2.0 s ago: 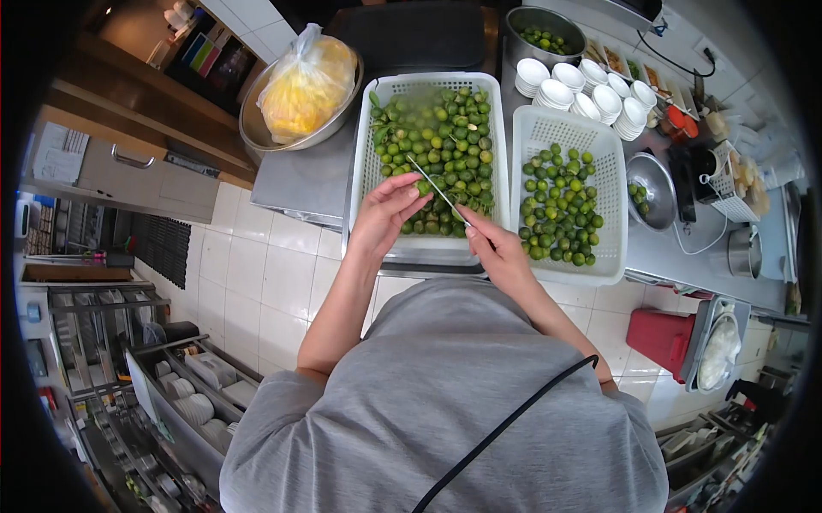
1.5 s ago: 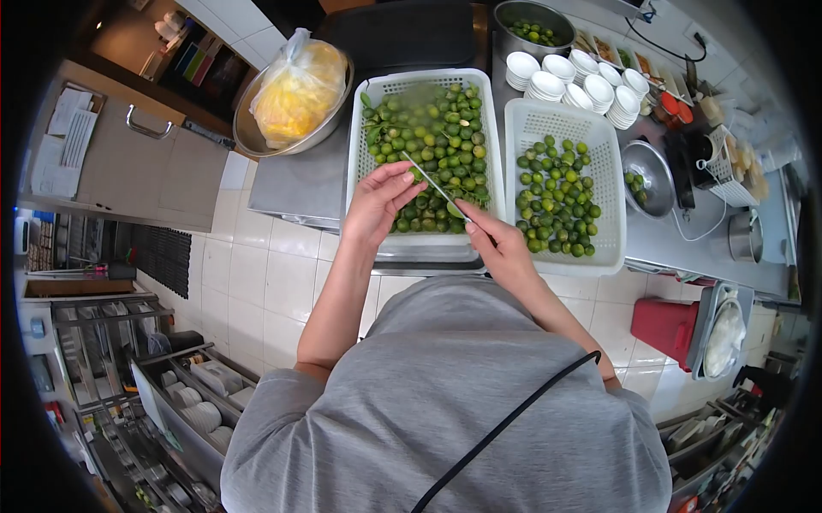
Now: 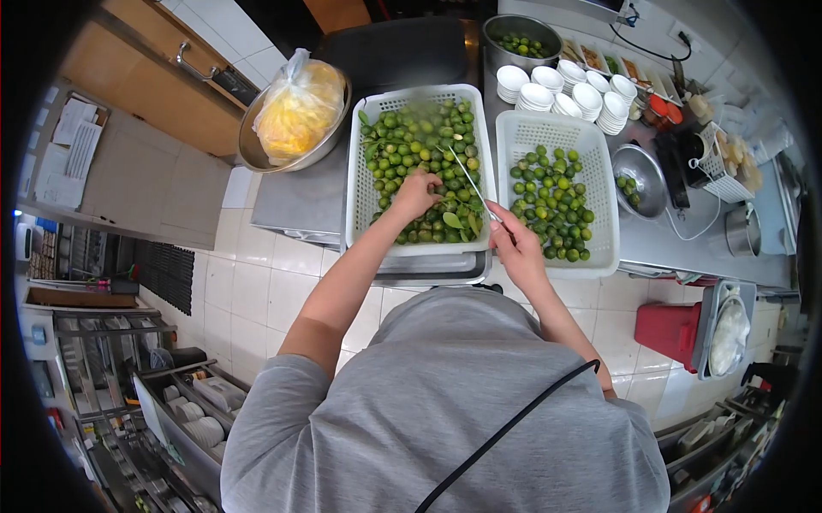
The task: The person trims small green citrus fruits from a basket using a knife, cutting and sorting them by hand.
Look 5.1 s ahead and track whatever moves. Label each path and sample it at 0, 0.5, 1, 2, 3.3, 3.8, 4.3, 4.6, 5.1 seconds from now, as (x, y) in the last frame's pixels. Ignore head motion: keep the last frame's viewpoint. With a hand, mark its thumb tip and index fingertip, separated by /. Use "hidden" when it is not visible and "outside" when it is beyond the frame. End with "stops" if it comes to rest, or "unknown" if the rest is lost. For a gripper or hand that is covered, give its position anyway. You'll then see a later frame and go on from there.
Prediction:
metal knife: (477, 187) (447, 193) (431, 206) (497, 193) (466, 181) (446, 195) (455, 192) (455, 192) (436, 192)
small green citrus fruit: (433, 189) (414, 190) (404, 194) hidden hidden hidden hidden hidden hidden
small green citrus fruit: hidden hidden hidden hidden hidden hidden hidden (433, 199) (412, 181)
left hand: (438, 198)/(438, 181) (407, 194)/(411, 173) (405, 196)/(406, 185) (438, 179)/(438, 174) (413, 183)/(416, 166) (411, 187)/(412, 172) (420, 210)/(420, 203) (427, 204)/(428, 195) (404, 183)/(405, 173)
right hand: (492, 227)/(489, 206) (473, 230)/(469, 207) (461, 239)/(454, 218) (507, 219)/(503, 206) (483, 217)/(478, 196) (464, 221)/(458, 207) (472, 221)/(468, 205) (472, 220)/(467, 200) (461, 224)/(454, 204)

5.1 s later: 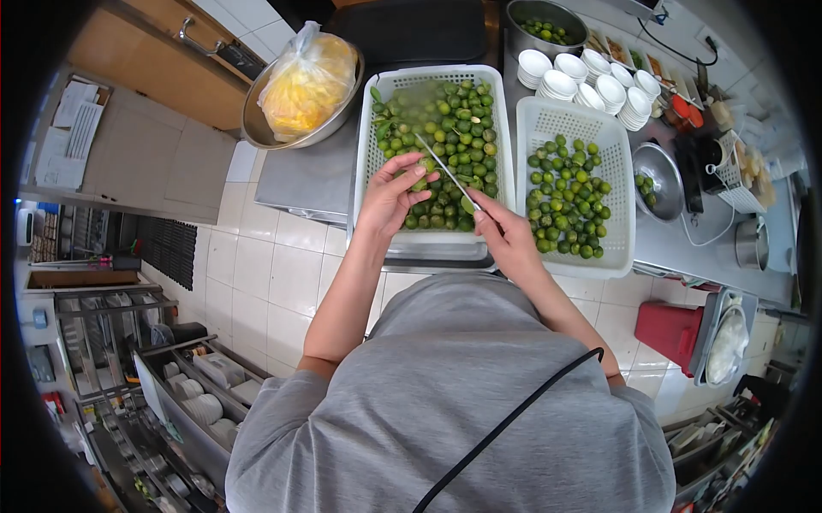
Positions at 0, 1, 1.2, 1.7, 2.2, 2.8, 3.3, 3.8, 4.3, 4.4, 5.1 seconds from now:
metal knife: (453, 180) (459, 179) (503, 193) (481, 192) (454, 192) (447, 195) (464, 180) (469, 177) (450, 186) (460, 180) (462, 181)
small green citrus fruit: hidden hidden hidden hidden (428, 175) (428, 185) hidden hidden hidden (395, 177) (403, 201)
small green citrus fruit: hidden hidden hidden hidden hidden hidden hidden (431, 165) (407, 168) (405, 165) (432, 169)
left hand: (419, 168)/(421, 156) (559, 195)/(563, 168) (496, 154)/(496, 138) (401, 197)/(403, 183) (424, 178)/(425, 163) (429, 192)/(428, 180) (423, 187)/(423, 177) (426, 174)/(430, 163) (395, 161)/(399, 160) (402, 161)/(401, 162) (424, 176)/(428, 160)
right hand: (479, 216)/(472, 194) (491, 222)/(482, 214) (513, 215)/(509, 195) unknown

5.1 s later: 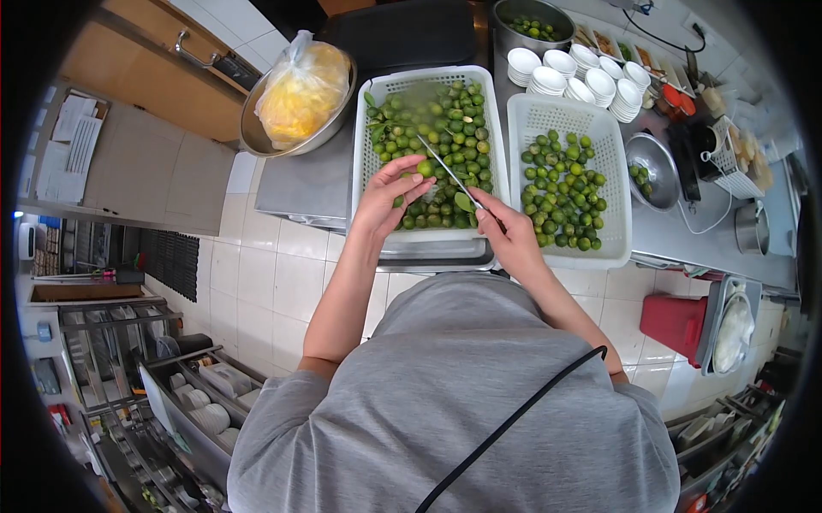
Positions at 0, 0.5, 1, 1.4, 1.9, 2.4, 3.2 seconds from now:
metal knife: (455, 177) (439, 185) (461, 176) (484, 189) (510, 186) (552, 190) (487, 170)
small green citrus fruit: (425, 168) (412, 165) (460, 190) hidden hidden hidden hidden
left hand: (417, 175)/(421, 160) (403, 163)/(405, 157) (457, 187)/(460, 178) (529, 133)/(525, 123) (431, 169)/(430, 159) (527, 204)/(530, 193) (506, 200)/(510, 196)
right hand: (480, 214)/(475, 194) (469, 220)/(463, 198) (480, 205)/(475, 191) (494, 208)/(489, 194) (510, 227)/(519, 202) (546, 236)/(559, 227) (511, 214)/(519, 212)

